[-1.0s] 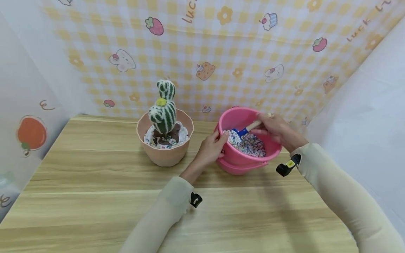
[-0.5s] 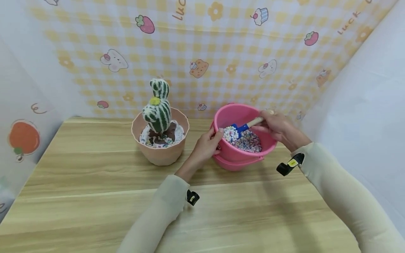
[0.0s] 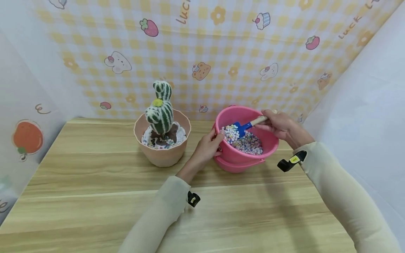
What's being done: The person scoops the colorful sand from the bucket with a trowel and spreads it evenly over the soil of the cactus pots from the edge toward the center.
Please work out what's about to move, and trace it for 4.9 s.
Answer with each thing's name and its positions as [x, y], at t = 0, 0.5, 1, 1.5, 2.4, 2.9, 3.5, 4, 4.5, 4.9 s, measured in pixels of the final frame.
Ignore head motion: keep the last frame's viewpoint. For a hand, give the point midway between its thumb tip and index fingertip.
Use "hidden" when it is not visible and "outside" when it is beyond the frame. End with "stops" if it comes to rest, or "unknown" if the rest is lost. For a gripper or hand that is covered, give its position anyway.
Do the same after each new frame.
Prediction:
blue trowel with wooden handle: [246, 126] [248, 123] [250, 122] [258, 121] [262, 118] [258, 115] [249, 112] [240, 109] [232, 110] [226, 111]
left hand: [219, 127] [218, 127] [216, 127] [216, 128] [204, 132] [189, 134] [129, 123] [131, 116] [140, 114] [141, 115]
right hand: [257, 113] [259, 111] [263, 109] [273, 109] [278, 108] [275, 105] [266, 100] [259, 97] [250, 98] [245, 99]

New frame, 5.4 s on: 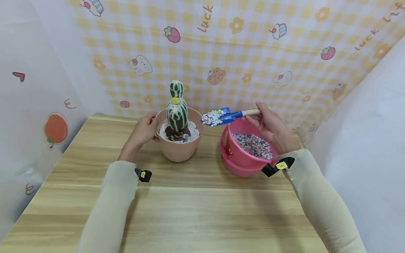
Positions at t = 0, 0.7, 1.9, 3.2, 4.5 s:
blue trowel with wooden handle: [233, 116] [226, 117] [214, 124] [205, 128] [256, 110]
left hand: [157, 117] [153, 121] [155, 127] [156, 129] [170, 126]
right hand: [252, 104] [245, 105] [231, 110] [217, 111] [277, 98]

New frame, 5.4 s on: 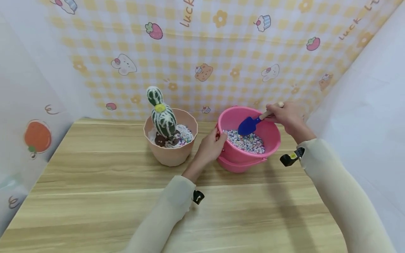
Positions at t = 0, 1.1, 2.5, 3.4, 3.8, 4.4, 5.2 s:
blue trowel with wooden handle: [256, 121] [243, 126] [245, 129] [251, 126] [251, 125] [253, 124] [258, 120]
right hand: [264, 109] [250, 114] [253, 114] [264, 113] [265, 112] [268, 112] [275, 110]

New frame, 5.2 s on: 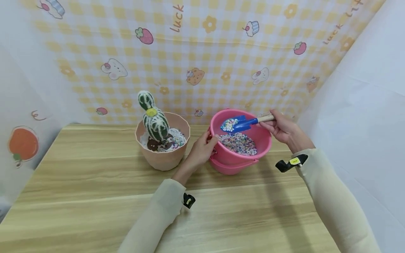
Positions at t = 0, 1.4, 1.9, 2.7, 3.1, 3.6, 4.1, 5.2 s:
blue trowel with wooden handle: [249, 122] [244, 117] [236, 114] [225, 114] [218, 114] [212, 120] [205, 124] [197, 128]
left hand: [213, 132] [164, 139] [130, 121] [139, 118] [138, 121] [142, 121] [139, 123] [142, 127]
right hand: [265, 112] [259, 106] [251, 103] [241, 102] [233, 102] [226, 105] [219, 108] [210, 111]

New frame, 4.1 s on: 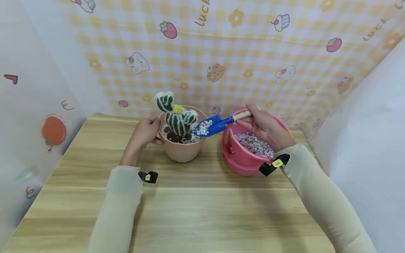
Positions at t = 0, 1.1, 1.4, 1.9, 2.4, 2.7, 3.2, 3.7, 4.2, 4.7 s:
blue trowel with wooden handle: [225, 122] [215, 126] [213, 126] [210, 125] [223, 120] [241, 114] [268, 110] [277, 120] [280, 126] [266, 131]
left hand: [158, 118] [161, 122] [161, 122] [162, 122] [161, 122] [160, 122] [191, 133] [228, 130] [232, 129] [233, 131]
right hand: [240, 106] [231, 110] [228, 109] [223, 105] [238, 102] [259, 100] [289, 98] [292, 105] [285, 112] [271, 119]

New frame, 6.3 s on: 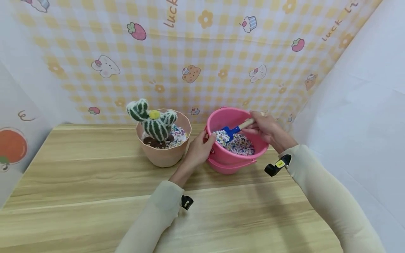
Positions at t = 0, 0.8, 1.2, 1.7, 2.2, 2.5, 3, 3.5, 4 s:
blue trowel with wooden handle: [235, 131] [239, 129] [240, 129] [242, 127] [244, 126] [247, 125] [249, 125] [248, 120] [240, 119]
left hand: [211, 131] [211, 131] [211, 130] [211, 130] [212, 130] [212, 131] [210, 131] [200, 142] [168, 154]
right hand: [245, 115] [251, 115] [253, 116] [257, 115] [259, 114] [263, 114] [266, 114] [264, 109] [257, 107]

